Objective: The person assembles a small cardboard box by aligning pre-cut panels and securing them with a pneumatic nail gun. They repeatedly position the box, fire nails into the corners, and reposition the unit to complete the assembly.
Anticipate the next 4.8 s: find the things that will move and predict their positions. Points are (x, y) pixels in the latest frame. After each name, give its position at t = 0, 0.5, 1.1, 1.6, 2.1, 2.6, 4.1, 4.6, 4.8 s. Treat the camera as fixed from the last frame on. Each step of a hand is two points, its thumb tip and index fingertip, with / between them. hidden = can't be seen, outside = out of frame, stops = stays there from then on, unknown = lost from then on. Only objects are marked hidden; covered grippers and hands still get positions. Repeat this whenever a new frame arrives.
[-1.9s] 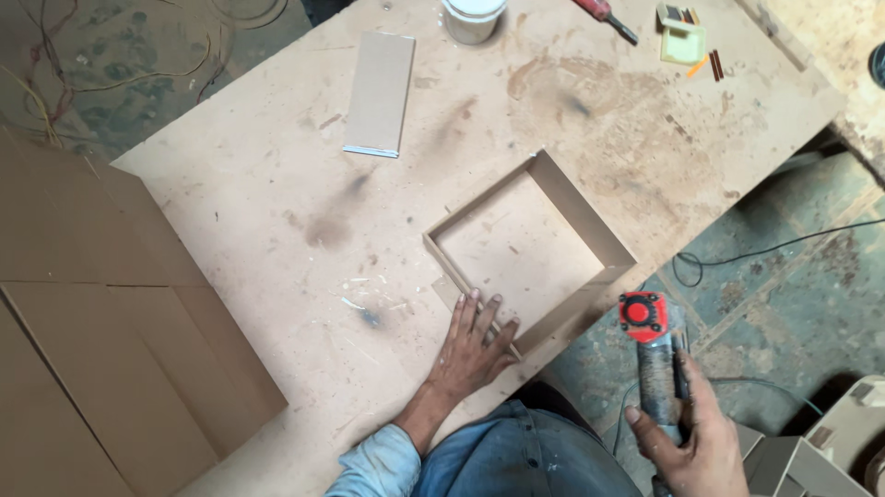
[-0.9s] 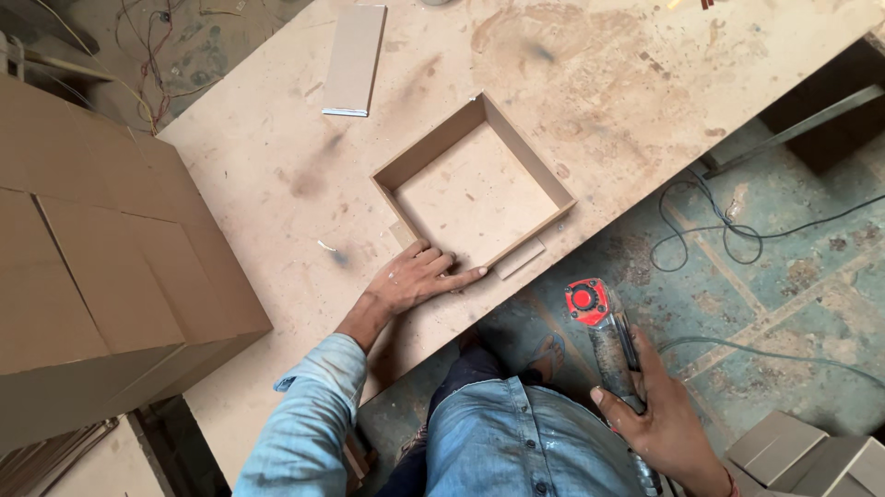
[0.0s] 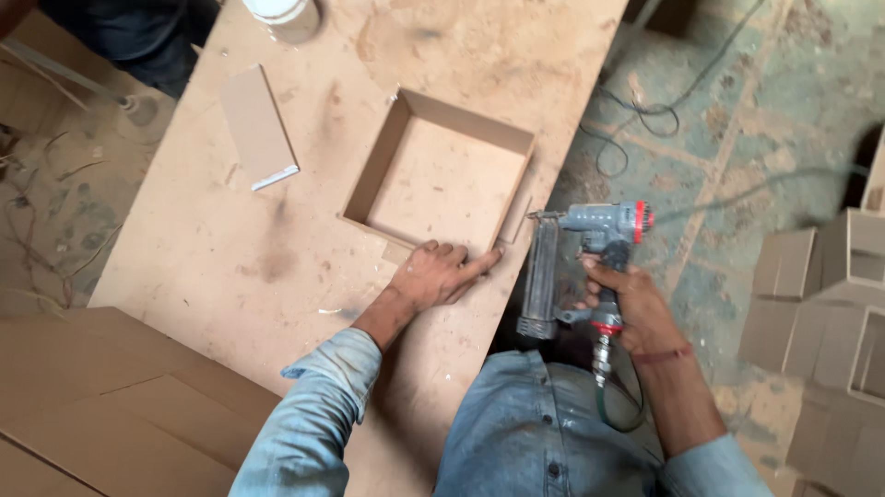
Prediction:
grey and red pneumatic nail gun: (581, 262) (532, 322) (527, 321) (533, 320) (539, 321) (535, 320) (489, 342) stops
left hand: (478, 281)/(500, 253) (466, 274)/(498, 250) (466, 277)/(498, 248) (479, 273)/(504, 243) (478, 268)/(501, 237) (465, 260)/(499, 235) (460, 322)/(447, 310) stops
right hand: (589, 267)/(583, 263) (538, 329)/(532, 319) (533, 333)/(528, 319) (537, 337)/(533, 319) (541, 339)/(536, 319) (540, 338)/(535, 317) (459, 386)/(479, 346) stops

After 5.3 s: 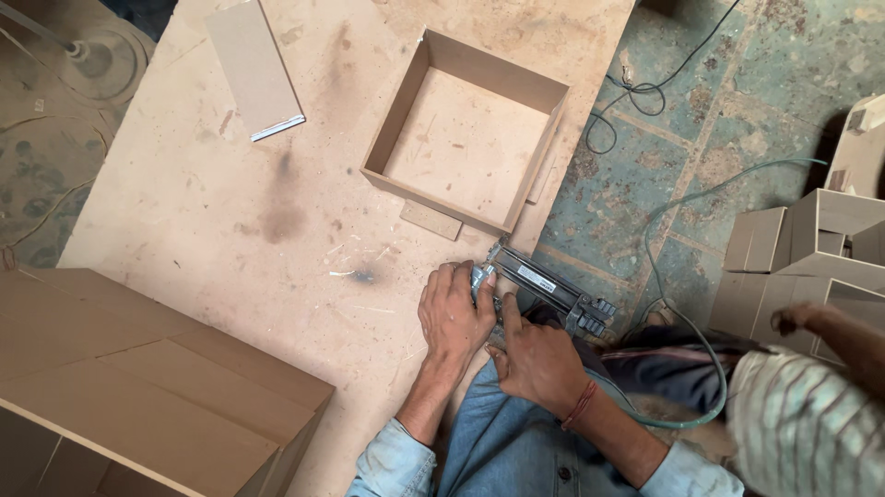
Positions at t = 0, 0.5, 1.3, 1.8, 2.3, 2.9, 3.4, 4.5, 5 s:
grey and red pneumatic nail gun: (526, 293) (536, 301) outside outside hidden hidden hidden outside outside
assembled square brown box frame: (466, 131) (466, 131) (496, 151) (476, 171) (428, 157) outside outside hidden hidden
left hand: (493, 277)/(470, 264) (489, 277)/(475, 264) (535, 250)/(518, 222) (525, 281)/(512, 263) (529, 284)/(513, 288) outside outside (243, 288)/(157, 360) unknown
right hand: (494, 353)/(515, 291) (508, 360)/(523, 296) outside outside (428, 164)/(417, 146) outside (74, 469)/(68, 455) (229, 82)/(202, 52) outside

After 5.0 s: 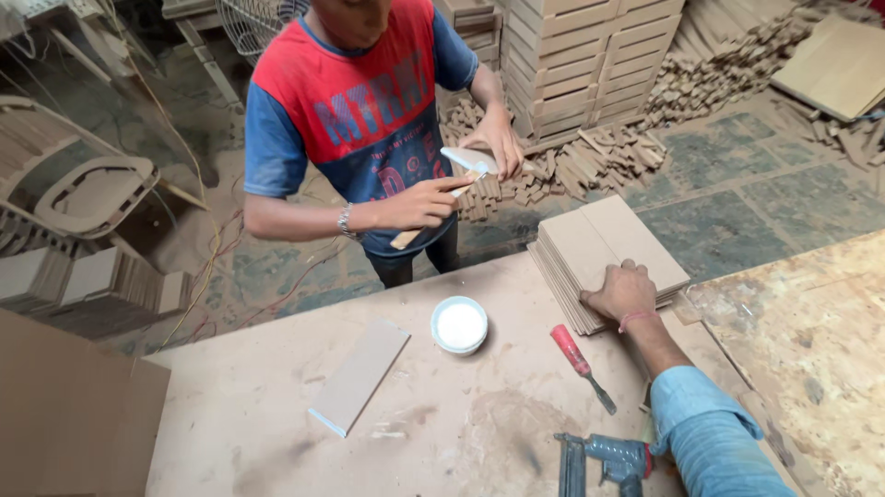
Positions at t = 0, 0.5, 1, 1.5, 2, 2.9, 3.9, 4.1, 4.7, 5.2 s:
brown panel with white glued ends: (359, 377) (359, 377) (359, 377) (359, 377) (359, 377) (367, 402) outside outside stops
plain brown side panel: (588, 255) (609, 237) outside outside outside outside outside outside outside outside
right hand: (582, 294)/(610, 279) (632, 268)/(639, 272) outside outside outside (382, 402)/(351, 375) outside outside outside outside

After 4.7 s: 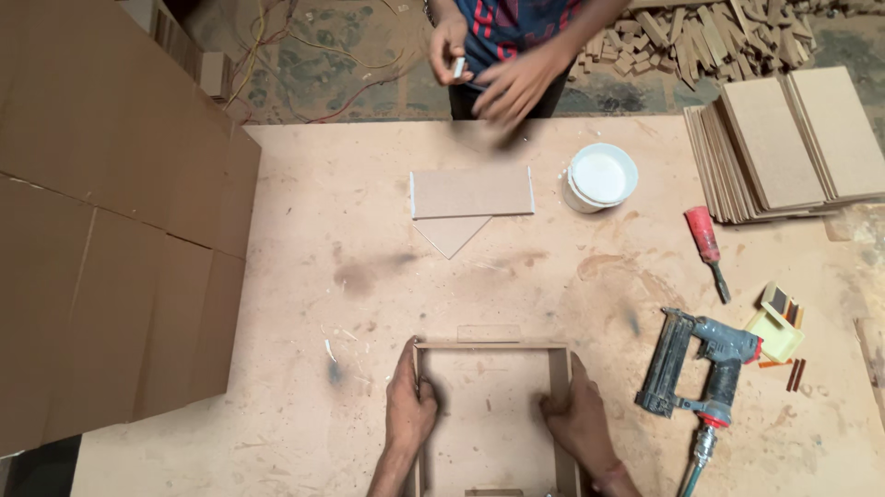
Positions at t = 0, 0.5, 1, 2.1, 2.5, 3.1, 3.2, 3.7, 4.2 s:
plain brown side panel: (419, 421) (414, 418) (427, 416) (442, 401) (442, 401) (442, 401) (442, 401) (433, 377) (423, 388)
plain brown side panel: (564, 421) (558, 418) (561, 404) (572, 399) stops
brown panel with white glued ends: (456, 232) (456, 232) (456, 232) (456, 232) (467, 232) (641, 430) outside outside outside
brown panel with white glued ends: (472, 192) (472, 192) (472, 192) (306, 31) (342, 92) stops
left hand: (419, 385)/(409, 336) (416, 385)/(408, 335) (422, 387)/(413, 336) (357, 365)/(344, 348) (365, 419)/(359, 405) (392, 426)/(394, 396) (406, 442)/(410, 405) outside/(469, 478) outside/(446, 492)
right hand: (546, 397)/(569, 344) (557, 396)/(560, 333) (556, 367)/(572, 313) (369, 88)/(334, 59) (489, 255)/(461, 212) (651, 436)/(642, 394) outside/(666, 477) outside outside

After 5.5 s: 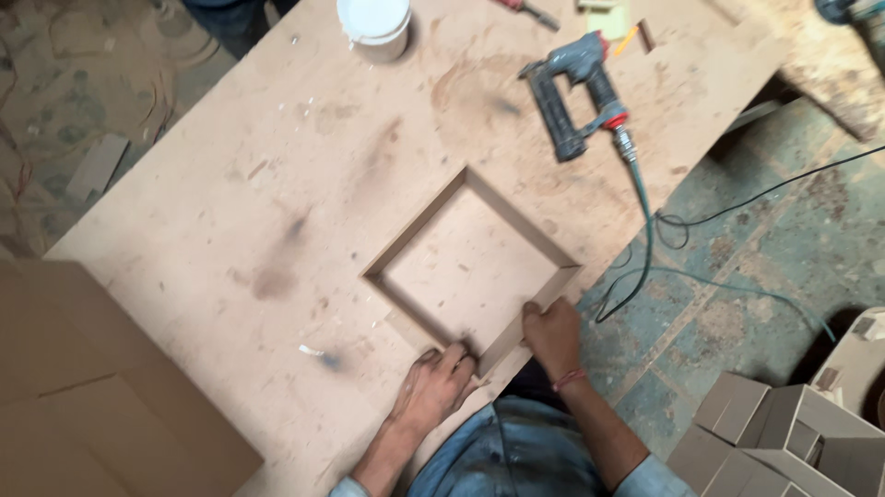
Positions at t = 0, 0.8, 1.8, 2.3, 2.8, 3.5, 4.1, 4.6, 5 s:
grey and red pneumatic nail gun: (577, 94) (577, 94) (577, 94) (587, 92) (636, 230) (637, 241) (642, 236) (649, 231) (659, 222)
brown panel with white glued ends: (416, 224) (418, 217) (424, 216) (427, 213) (424, 209) (426, 212) (436, 205) stops
plain brown side panel: (419, 319) (403, 354) (406, 354) (409, 349) (402, 328) (412, 330) (428, 322) (432, 318) (440, 313)
plain brown side panel: (520, 220) (502, 218) (502, 224) (504, 217) (500, 199) (506, 203) (522, 197) (525, 196) (531, 191)
brown panel with white glued ends: (526, 324) (550, 300) (546, 303) (551, 313) (554, 319) (547, 323) (553, 316) stops
left hand: (475, 385)/(468, 371) (608, 249)/(579, 223) (596, 253)/(566, 219) (600, 259)/(572, 221) (600, 252)/(572, 213) (596, 254)/(570, 215) (608, 241)/(572, 208) (592, 231)/(563, 203) (595, 229)/(566, 201)
right hand: (529, 303)/(528, 318) (605, 253)/(593, 245) (611, 232)/(592, 234) (607, 100)/(622, 84) (666, 223)/(652, 220) (663, 236)/(652, 229) (674, 230)/(658, 225) (689, 225)/(664, 224) (701, 218)/(674, 213)

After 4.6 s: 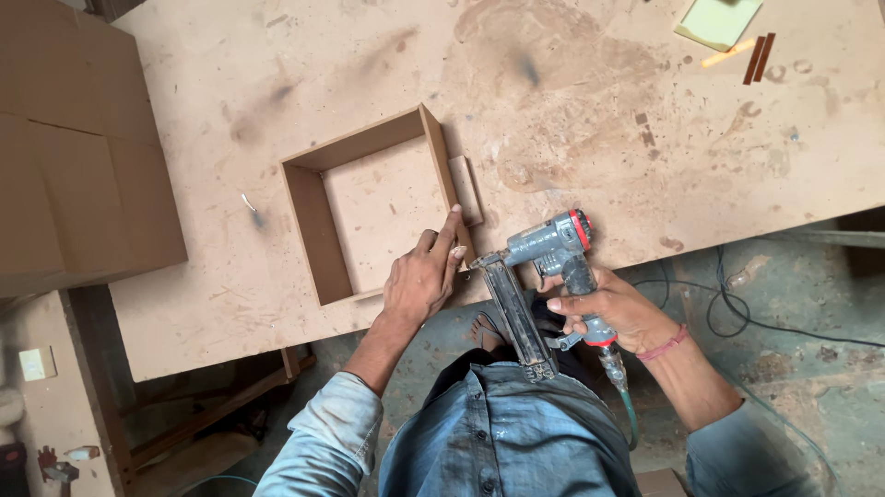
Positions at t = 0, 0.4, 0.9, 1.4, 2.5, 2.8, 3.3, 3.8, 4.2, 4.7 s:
grey and red pneumatic nail gun: (539, 287) (547, 286) (540, 315) (526, 306) (522, 315) (520, 318) (544, 344) (577, 247) (558, 101) (530, 125)
brown panel with white glued ends: (354, 139) (356, 140) (367, 138) (367, 138) (367, 138) (367, 138) (370, 142) (381, 132) (379, 130) (374, 100)
plain brown side panel: (315, 232) (318, 232) (317, 227) (317, 227) (317, 227) (317, 227) (324, 230) (335, 227) (326, 207) (323, 165)
plain brown side panel: (444, 179) (446, 179) (456, 183) (456, 183) (456, 183) (456, 183) (458, 187) (475, 183) (464, 166) hidden
brown panel with white glued ends: (379, 291) (381, 291) (404, 281) (404, 281) (404, 281) (404, 281) (404, 286) (405, 285) (395, 251) hidden
left hand: (461, 250)/(455, 207) (463, 250)/(457, 207) (491, 312)/(497, 306) (493, 317)/(485, 306) (486, 325)/(477, 312) (484, 331)/(473, 314) (462, 303)/(444, 267) (471, 287)/(482, 261) (454, 104)/(415, 100) (455, 111)/(451, 122)
right hand: (556, 307)/(548, 290) (565, 308)/(556, 287) (550, 371)/(538, 301) (560, 363)/(524, 303) (550, 378)/(525, 310) (549, 382)/(523, 313) (560, 403)/(554, 319) (584, 301)/(600, 213) (562, 129)/(575, 100) (539, 145)/(544, 156)

